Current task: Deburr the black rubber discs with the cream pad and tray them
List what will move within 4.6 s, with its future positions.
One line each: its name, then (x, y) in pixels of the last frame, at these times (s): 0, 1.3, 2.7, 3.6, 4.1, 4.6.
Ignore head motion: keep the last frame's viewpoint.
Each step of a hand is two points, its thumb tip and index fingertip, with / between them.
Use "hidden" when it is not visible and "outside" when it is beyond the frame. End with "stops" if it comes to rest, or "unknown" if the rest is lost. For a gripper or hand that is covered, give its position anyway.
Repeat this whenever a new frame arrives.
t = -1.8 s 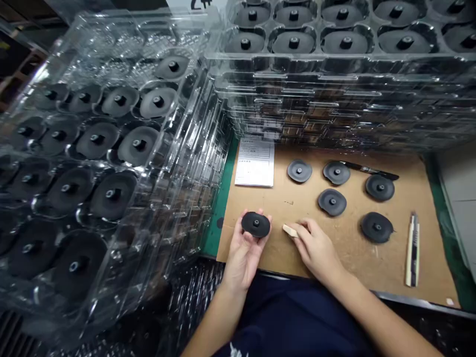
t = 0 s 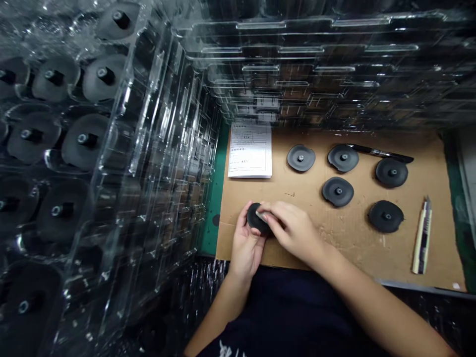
black rubber disc: (259, 218) (296, 283) (332, 301) (313, 258) (331, 289) (331, 298)
left hand: (258, 224)/(251, 202) (315, 305)/(303, 249) (333, 330)/(316, 251) (315, 288)/(305, 239) (332, 326)/(313, 244) unknown
right hand: (272, 217)/(262, 215) (336, 312)/(313, 295) (360, 287)/(336, 277) (350, 314)/(329, 297) (361, 304)/(342, 294) (360, 293)/(335, 283)

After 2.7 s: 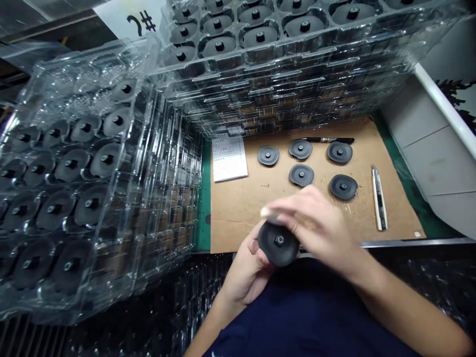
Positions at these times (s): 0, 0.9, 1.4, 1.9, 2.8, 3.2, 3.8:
black rubber disc: (278, 242) (269, 220) (275, 232) (275, 238) (274, 248) (270, 247) (269, 244)
cream wedge-shaped pad: (269, 213) (257, 230) (287, 231) (264, 227) (312, 228) (295, 244) (308, 240)
left hand: (270, 253)/(272, 215) (267, 236)/(266, 211) (266, 246)/(268, 210) unknown
right hand: (285, 221)/(268, 217) (278, 238)/(262, 228) (294, 237)/(280, 233) (287, 226)/(270, 222) (315, 227)/(307, 220) (301, 253)/(281, 244) (311, 236)/(301, 226)

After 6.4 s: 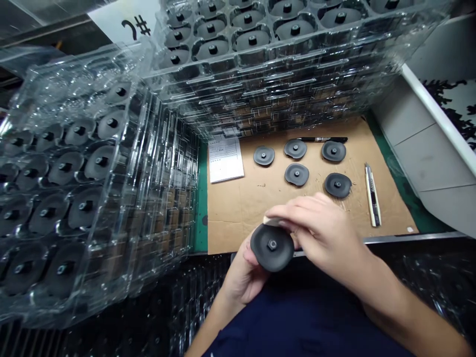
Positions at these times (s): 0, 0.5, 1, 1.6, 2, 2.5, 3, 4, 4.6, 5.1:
black rubber disc: hidden (260, 237) (267, 248) (256, 236) (261, 235) (256, 229) (253, 227) (258, 236) (258, 236) (255, 233)
cream wedge-shaped pad: (270, 220) (285, 226) (252, 226) (296, 222) (299, 217) (276, 217) (294, 246) (293, 249) (295, 247) (290, 272)
right hand: (278, 230)/(258, 229) (289, 224)/(280, 219) (284, 228)/(266, 217) (296, 222)/(286, 213) (300, 221)/(291, 209) (289, 229)/(273, 215) (296, 243)/(284, 235) (296, 248)/(284, 239) (299, 245)/(288, 234) (296, 273)/(278, 261)

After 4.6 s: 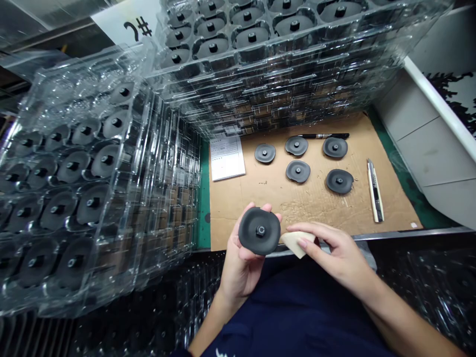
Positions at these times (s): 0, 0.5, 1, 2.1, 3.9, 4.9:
black rubber disc: (260, 231) (257, 228) (258, 241) (266, 229) (272, 218) hidden
cream wedge-shaped pad: (297, 243) (291, 265) (302, 239) (304, 239) (258, 234) (252, 223)
left hand: (249, 253)/(253, 209) (254, 250)/(248, 209) (255, 271)/(247, 217) (263, 249)/(259, 208) (265, 235)/(265, 210) unknown
right hand: (301, 241)/(289, 230) (297, 267)/(280, 255) (304, 241)/(292, 228) (305, 239)/(293, 227) (281, 242)/(264, 226) (281, 223)/(260, 218)

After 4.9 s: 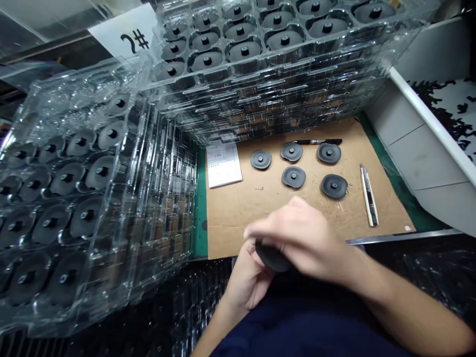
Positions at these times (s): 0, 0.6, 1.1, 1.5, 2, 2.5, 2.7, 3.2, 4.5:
black rubber disc: hidden (270, 245) (272, 243) (264, 234) (258, 234) (258, 234) (256, 232) (268, 234) (223, 309)
cream wedge-shaped pad: (248, 234) (264, 230) (278, 227) (256, 247) (271, 228) (281, 216) stops
right hand: (277, 234)/(256, 229) (286, 247)/(286, 254) (292, 242)/(278, 221) (275, 255)/(254, 245) (279, 225)/(270, 217) (289, 224)/(279, 216) (289, 226)/(279, 220) (299, 230)/(288, 215) (282, 236)/(275, 222)

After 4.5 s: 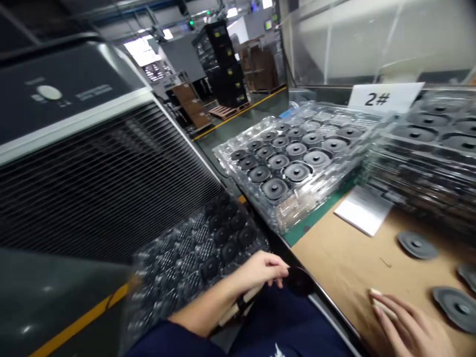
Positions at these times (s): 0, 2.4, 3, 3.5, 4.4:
cream wedge-shaped pad: (377, 297) (377, 297) (377, 297) (385, 309) (358, 270)
black rubber disc: hidden hidden (418, 338) (348, 247) (357, 248)

